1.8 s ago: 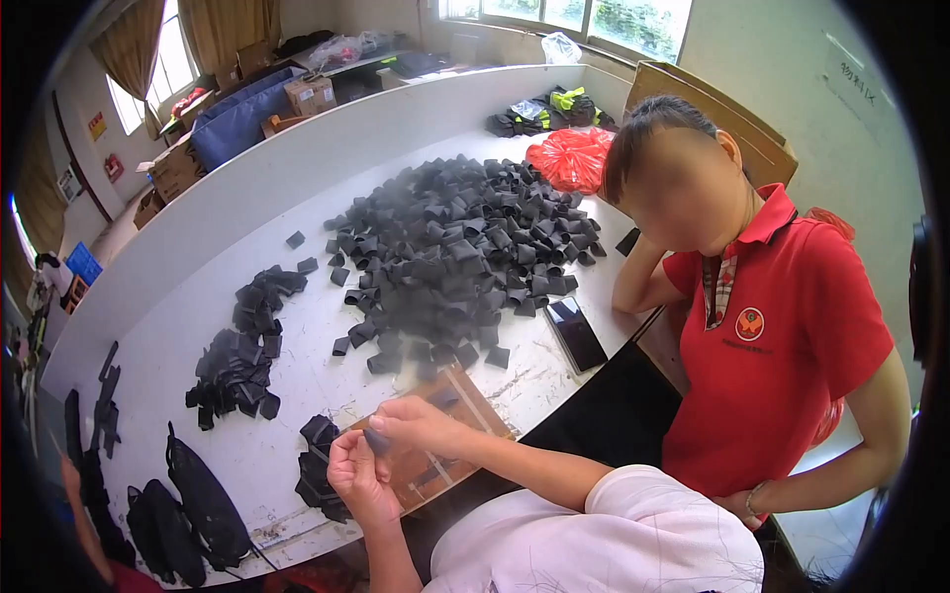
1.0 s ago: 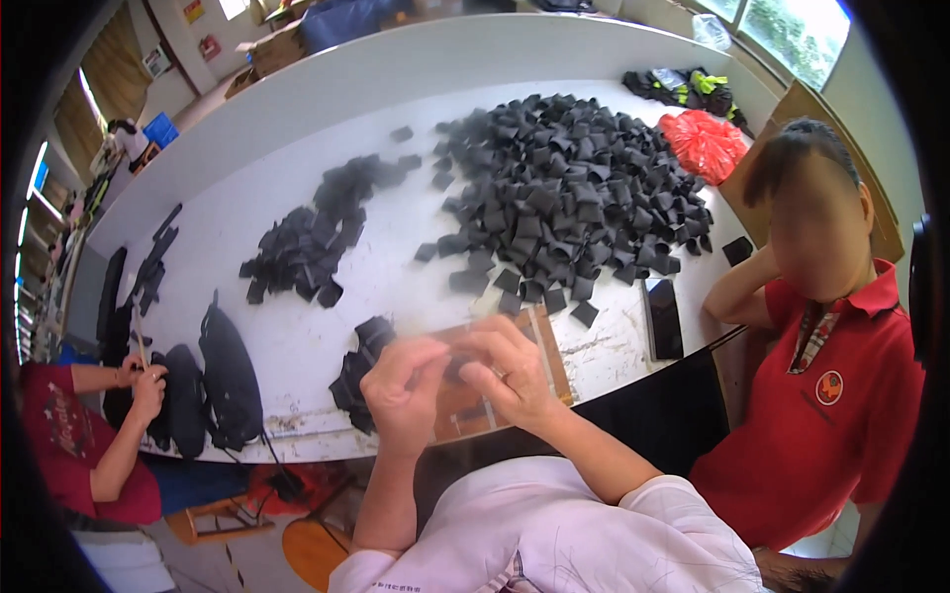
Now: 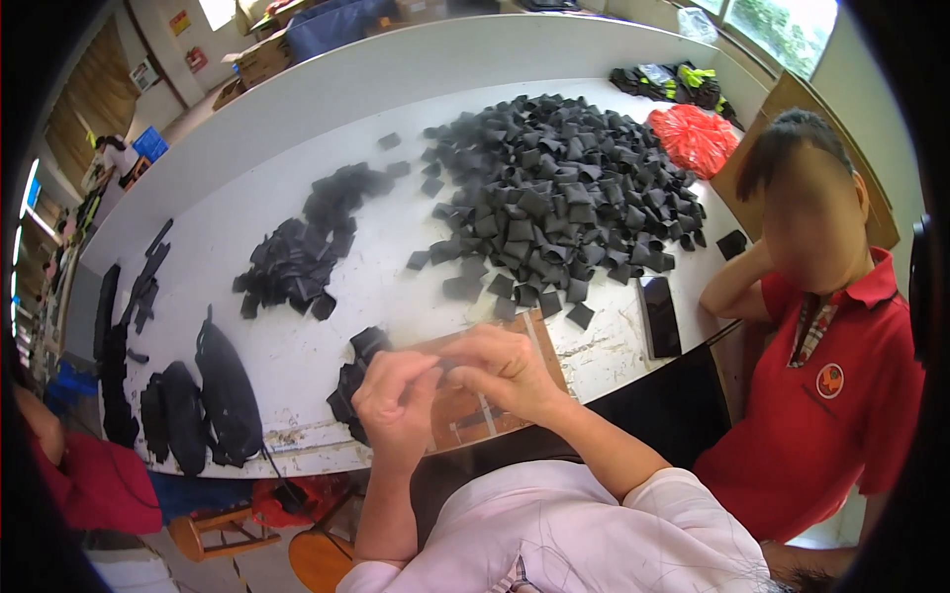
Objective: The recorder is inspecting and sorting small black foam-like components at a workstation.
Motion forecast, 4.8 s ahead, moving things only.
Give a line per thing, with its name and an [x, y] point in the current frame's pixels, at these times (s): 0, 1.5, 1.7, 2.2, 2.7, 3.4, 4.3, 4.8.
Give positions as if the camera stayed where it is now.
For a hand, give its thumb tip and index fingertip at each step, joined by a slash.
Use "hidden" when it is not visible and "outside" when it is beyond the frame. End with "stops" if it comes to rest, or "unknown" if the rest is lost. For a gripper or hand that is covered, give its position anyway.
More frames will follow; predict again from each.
small black fabric loop: [450, 366] [399, 239] stops
small black fabric loop: hidden hidden hidden hidden [364, 332] [452, 424] [491, 415] [451, 416]
left hand: [435, 369]/[431, 365] [293, 393]/[281, 382] [358, 396]/[354, 387] [363, 343]/[351, 332] [357, 338]/[355, 329] [438, 445]/[455, 432] [462, 415]/[470, 408] [438, 410]/[439, 415]
right hand: [455, 375]/[451, 361] [518, 366]/[524, 366] [523, 363]/[529, 365] [529, 364]/[533, 366] [518, 369]/[525, 372] [460, 429]/[443, 430] [490, 391]/[489, 400] [463, 405]/[476, 386]

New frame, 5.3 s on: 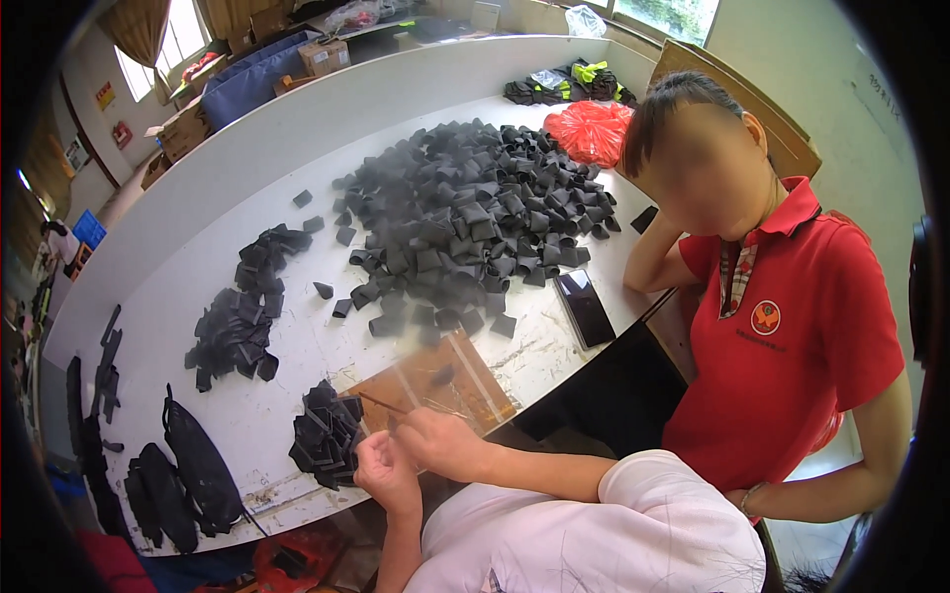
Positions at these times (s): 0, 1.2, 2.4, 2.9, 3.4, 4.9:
small black fabric loop: [395, 439] [398, 439] [378, 408] [386, 404] [356, 401] [361, 406]
left hand: [390, 437]/[387, 435] [394, 439]/[393, 435] [357, 403]/[361, 386] [365, 399]/[351, 378] [326, 409]/[330, 401] [365, 406]/[357, 404]
right hand: [411, 450]/[400, 431] [401, 427]/[412, 438] [372, 378]/[387, 398] [393, 394]/[401, 378] [382, 408]/[377, 386] [374, 410]/[378, 401]

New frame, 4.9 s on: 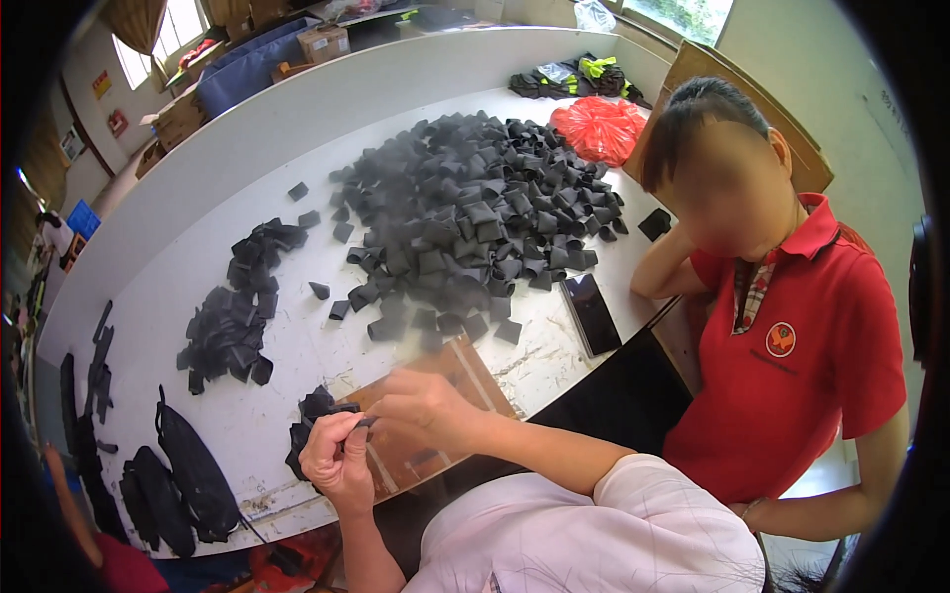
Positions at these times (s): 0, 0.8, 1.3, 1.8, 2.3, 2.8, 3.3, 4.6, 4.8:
left hand: [368, 423]/[359, 421] [367, 420]/[358, 418] [363, 420]/[356, 416] [361, 415]/[355, 414] [363, 417]/[357, 417] [362, 418]/[354, 420] [358, 423]/[356, 420] [348, 436]/[352, 438] [334, 447]/[336, 450]
right hand: [377, 426]/[381, 417] [381, 425]/[380, 410] [375, 426]/[381, 413] [374, 424]/[381, 413] [375, 426]/[375, 412] [373, 426]/[379, 415] [375, 425]/[381, 414] [424, 319]/[429, 302] [467, 326]/[472, 311]

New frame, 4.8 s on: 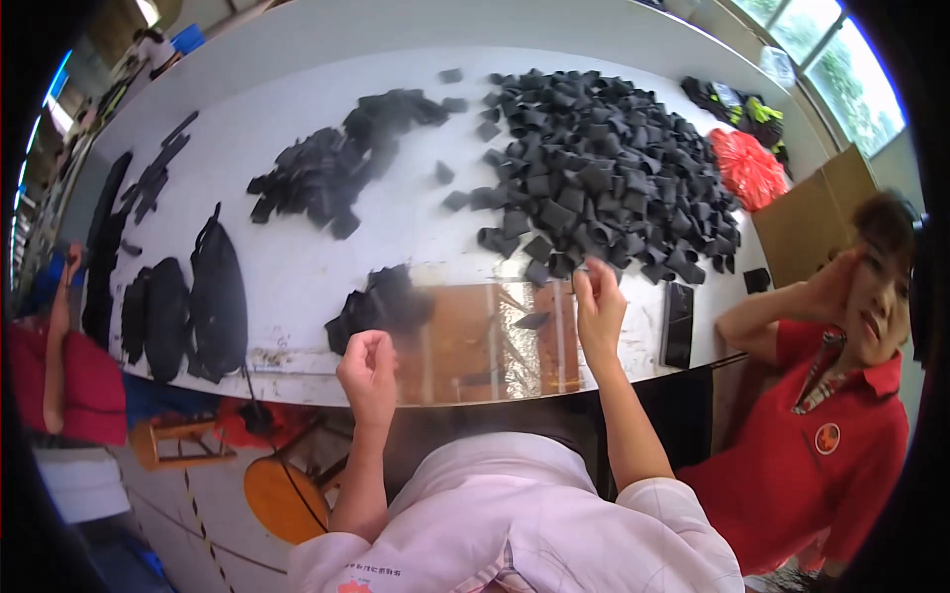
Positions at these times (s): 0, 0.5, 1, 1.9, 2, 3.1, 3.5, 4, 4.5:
small black fabric loop: hidden hidden [429, 296] [520, 371] [518, 368] [462, 367] [482, 368] [478, 327] [463, 321]
left hand: [386, 337]/[387, 340] [437, 315]/[418, 316] [429, 317]/[423, 316] [487, 375]/[501, 366] [494, 378]/[501, 367] [453, 375]/[453, 355] [453, 364]/[456, 339] [461, 323]/[460, 301] [438, 316]/[445, 309]
right hand: [576, 276]/[585, 264] [536, 342]/[541, 336] [528, 339]/[534, 335] [532, 359]/[522, 349] [530, 360]/[520, 350] [474, 361]/[475, 365] [494, 342]/[493, 365] [487, 307]/[488, 328] [470, 344]/[487, 308]

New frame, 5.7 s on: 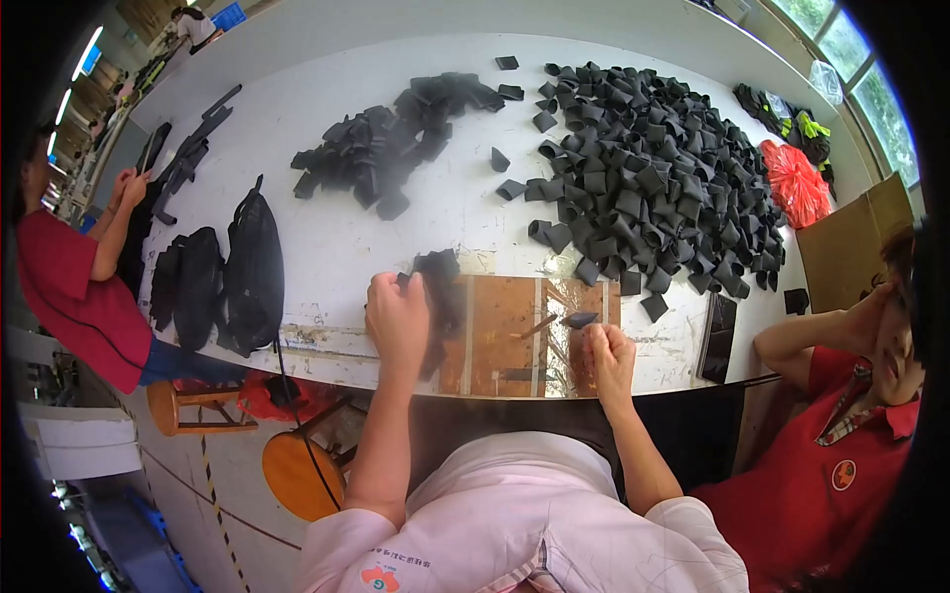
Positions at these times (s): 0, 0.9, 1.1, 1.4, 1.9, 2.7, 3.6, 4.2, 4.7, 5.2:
small black fabric loop: [402, 280] [387, 282] [395, 290] [448, 312] [527, 364] [520, 370] [527, 322] [534, 320] [510, 311] [509, 318]
left hand: [413, 282]/[397, 278] [373, 286]/[374, 288] [377, 305]/[376, 303] [435, 326]/[435, 328] [520, 367]/[520, 366] [513, 379]/[511, 359] [504, 314]/[509, 300] [535, 320]/[540, 304] [486, 309]/[491, 303] [494, 315]/[495, 312]
right hand: [594, 326]/[584, 336] [568, 346]/[571, 353] [565, 346]/[569, 353] [565, 345]/[570, 352] [531, 376]/[539, 369] [532, 370]/[533, 366] [549, 299]/[550, 326] [557, 321]/[560, 305] [534, 336]/[549, 310] [534, 329]/[541, 320]

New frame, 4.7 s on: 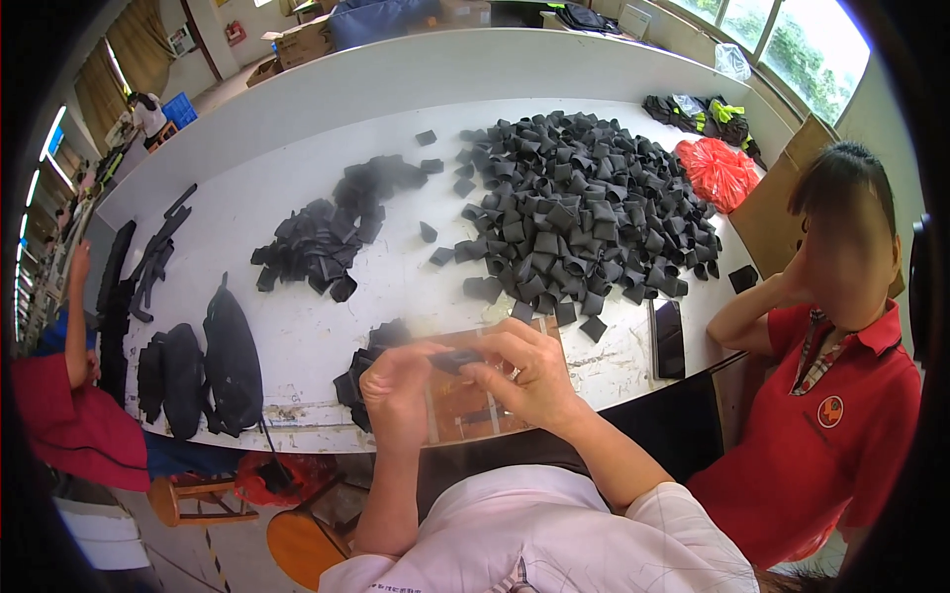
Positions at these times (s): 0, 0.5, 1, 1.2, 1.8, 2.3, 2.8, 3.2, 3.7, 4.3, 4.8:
small black fabric loop: [456, 360] [457, 367] [455, 369] [426, 368] [505, 315] [469, 266] [435, 222] stops
small black fabric loop: hidden hidden hidden hidden hidden hidden hidden [477, 398] [475, 396] [473, 403] [463, 362]
left hand: [423, 358]/[427, 353] [432, 363]/[433, 360] [428, 366]/[434, 363] [441, 361]/[439, 348] [419, 373]/[420, 361] [380, 379]/[368, 361] [396, 395]/[396, 386] [433, 397]/[440, 396] [464, 402]/[464, 402] [462, 406]/[456, 388] [437, 355]/[442, 341]
right hand: [468, 373]/[475, 349] [470, 369]/[475, 360] [472, 370]/[483, 366] [465, 367]/[478, 362] [517, 303]/[516, 310] [512, 381]/[510, 386] [484, 407]/[486, 399] [487, 415]/[487, 402] [486, 424]/[489, 400] [482, 393]/[479, 390] [471, 335]/[479, 362]

